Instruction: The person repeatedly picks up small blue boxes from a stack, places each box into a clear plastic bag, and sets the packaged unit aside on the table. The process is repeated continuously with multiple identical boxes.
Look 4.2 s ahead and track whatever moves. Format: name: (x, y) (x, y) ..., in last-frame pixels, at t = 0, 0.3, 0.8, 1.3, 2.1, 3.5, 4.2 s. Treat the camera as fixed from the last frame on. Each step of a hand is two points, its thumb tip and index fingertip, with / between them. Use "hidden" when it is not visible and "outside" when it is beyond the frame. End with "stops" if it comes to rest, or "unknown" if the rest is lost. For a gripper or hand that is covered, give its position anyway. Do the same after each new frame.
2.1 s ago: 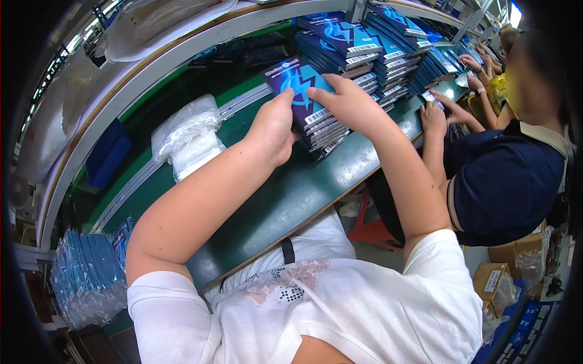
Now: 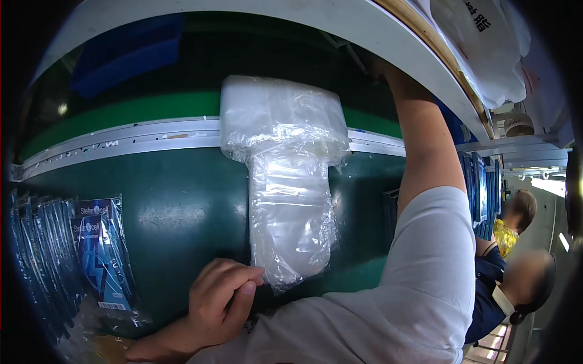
left hand: (249, 282)/(259, 269) (250, 280)/(259, 269) (242, 280)/(250, 266) (247, 274)/(255, 263) (245, 270)/(254, 260) outside (191, 47)/(196, 67)

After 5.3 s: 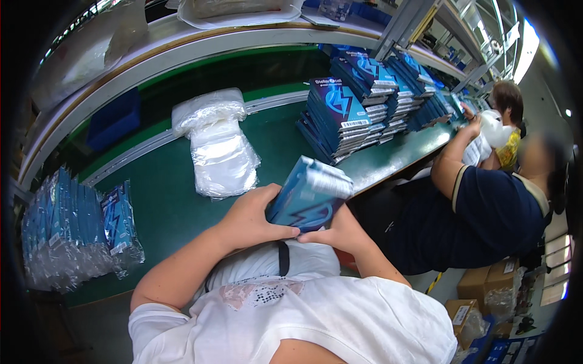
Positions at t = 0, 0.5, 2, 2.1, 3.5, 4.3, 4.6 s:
small stack of blue boxes: (308, 196) (309, 259) (313, 181) stops
blue Stellar cell box: hidden hidden (262, 207) (253, 225) (225, 212) (226, 191) (225, 194)
left hand: (295, 235)/(284, 197) (297, 265)/(290, 247) (212, 178)/(213, 172) (218, 181)/(216, 177) (203, 177)/(206, 174) (186, 178)/(187, 165) (187, 181)/(193, 169)
right hand: (299, 241)/(316, 180) (321, 252)/(315, 244) (275, 185)/(258, 183) (266, 207)/(243, 190) (228, 194)/(213, 176) (229, 180)/(230, 153) (225, 177)/(224, 154)

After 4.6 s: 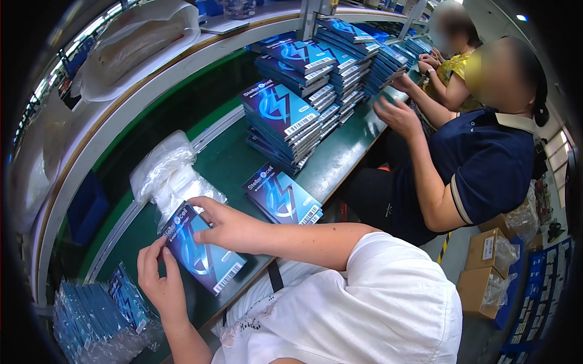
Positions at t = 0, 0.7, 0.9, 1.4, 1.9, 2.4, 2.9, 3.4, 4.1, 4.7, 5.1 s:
blue Stellar cell box: (202, 249) (189, 253) (195, 258) (172, 246) (166, 237) (156, 217) (175, 250) (107, 280) (126, 300) stops
clear plastic bag: (187, 207) (158, 218) (165, 228) (128, 238) (122, 244) (152, 218) (177, 251) (108, 282) (132, 307) stops
blue Stellar cell box: hidden hidden hidden hidden hidden hidden hidden hidden (265, 189) (251, 267) (242, 248)
left hand: (164, 252)/(163, 239) (168, 237)/(175, 221) (177, 246)/(175, 224) (157, 243)/(152, 223) (149, 240)/(142, 223) (200, 256)/(193, 219) (159, 269)/(180, 253) (131, 303)/(99, 283) (217, 251)/(219, 242) (214, 248)/(211, 241) (207, 254)/(202, 247)
right hand: (194, 235)/(186, 211) (197, 238)/(196, 233) (203, 231)/(205, 246) (216, 239)/(212, 244) (224, 239)/(213, 230) (197, 235)/(195, 161) (203, 300)/(187, 297) (251, 217)/(242, 214) (269, 207)/(263, 168) (252, 248)/(232, 237) (237, 233)/(235, 221)

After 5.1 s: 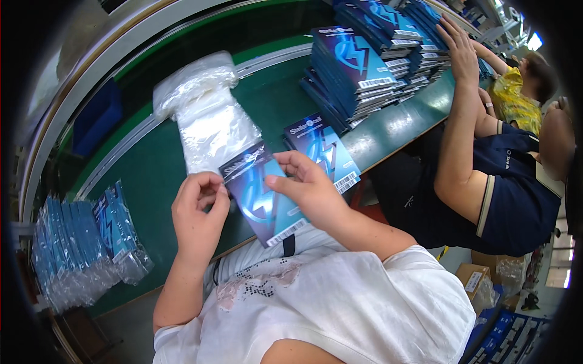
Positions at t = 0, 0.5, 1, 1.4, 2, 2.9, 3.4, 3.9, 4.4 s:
blue Stellar cell box: (264, 194) (208, 176) (234, 190) (92, 225) (112, 232) stops
clear plastic bag: (223, 146) (184, 157) (232, 194) (93, 227) (116, 241) stops
blue Stellar cell box: hidden hidden hidden hidden (297, 141) (242, 201) (226, 182) (196, 147) (153, 204)
clear plastic bag: hidden hidden hidden hidden (222, 147) (209, 142) (203, 139) (203, 151) (156, 210)
left hand: (222, 190)/(219, 180) (180, 179)/(186, 158) (172, 208)/(214, 185) (105, 240)/(84, 221) (203, 176)/(209, 159) (198, 171)/(200, 162) (192, 182)/(188, 163) (215, 191)/(229, 164) (151, 230)/(133, 190)
right hand: (265, 175)/(265, 161) (245, 235)/(236, 159) (222, 267)/(178, 244) (267, 204)/(267, 147) (296, 169)/(313, 125) (242, 180)/(231, 161) (237, 167)/(244, 163) (242, 189)/(231, 122) (205, 268)/(167, 254)

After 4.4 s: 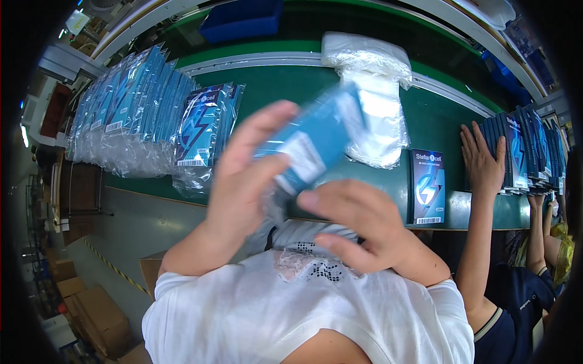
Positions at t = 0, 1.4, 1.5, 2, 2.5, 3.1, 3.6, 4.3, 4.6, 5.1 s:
blue Stellar cell box: (314, 138) (199, 114) (199, 114) (199, 114) (199, 114) (199, 114) (199, 114) (199, 114) (199, 114) hidden
clear plastic bag: (310, 146) (199, 126) (199, 126) (199, 126) (199, 126) (199, 126) (199, 126) (199, 126) (199, 126) hidden
blue Stellar cell box: (427, 187) (426, 196) (433, 209) (391, 200) (384, 206) (371, 175) (380, 164) (381, 88) (318, 138) (200, 110)
clear plastic bag: hidden (370, 129) (376, 130) (373, 123) (377, 126) (379, 109) (374, 112) (386, 110) (317, 148) (202, 119)
left hand: (285, 158)/(287, 107) (350, 145)/(361, 139) (357, 145)/(369, 140) (343, 138)/(360, 131) (350, 130)/(360, 123) (349, 128)/(357, 121) (343, 129)/(349, 122) (366, 158)/(386, 159) (301, 138)/(329, 126) (218, 133)/(198, 107)
right hand: (321, 232)/(305, 197) (424, 207)/(442, 186) (452, 196)/(425, 187) (412, 195)/(399, 161) (406, 200)/(383, 157) (395, 167)/(368, 134) (392, 155)/(388, 136) (397, 147)/(422, 99) (289, 184)/(267, 168) (229, 104)/(226, 84)

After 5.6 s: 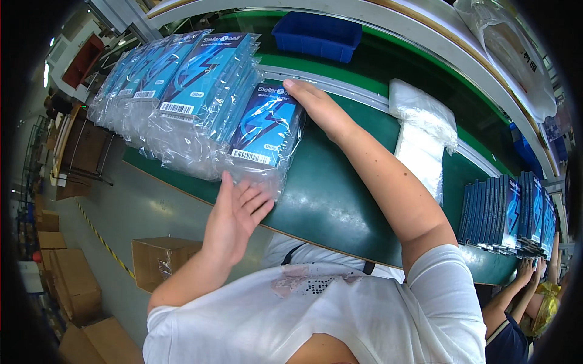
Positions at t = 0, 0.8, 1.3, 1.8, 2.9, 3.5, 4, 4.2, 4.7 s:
blue Stellar cell box: (512, 213) (512, 213) (512, 213) (512, 213) (512, 213) (507, 192) (405, 254) (401, 240) (407, 225)
left hand: (224, 172)/(255, 181) (224, 150)/(244, 172) (162, 136)/(122, 122) (161, 105)/(130, 96) (386, 201)/(410, 191) (385, 186)/(397, 181) (398, 188)/(408, 181) (395, 187)/(407, 184) (387, 183)/(396, 173)
right hand: (286, 82)/(288, 85) (299, 85)/(310, 92) (266, 15)/(248, 29) (258, 18)/(240, 53) (514, 175)/(525, 172) (494, 201)/(518, 180) (427, 239)/(411, 211) (422, 225)/(404, 196) (424, 212)/(419, 199)

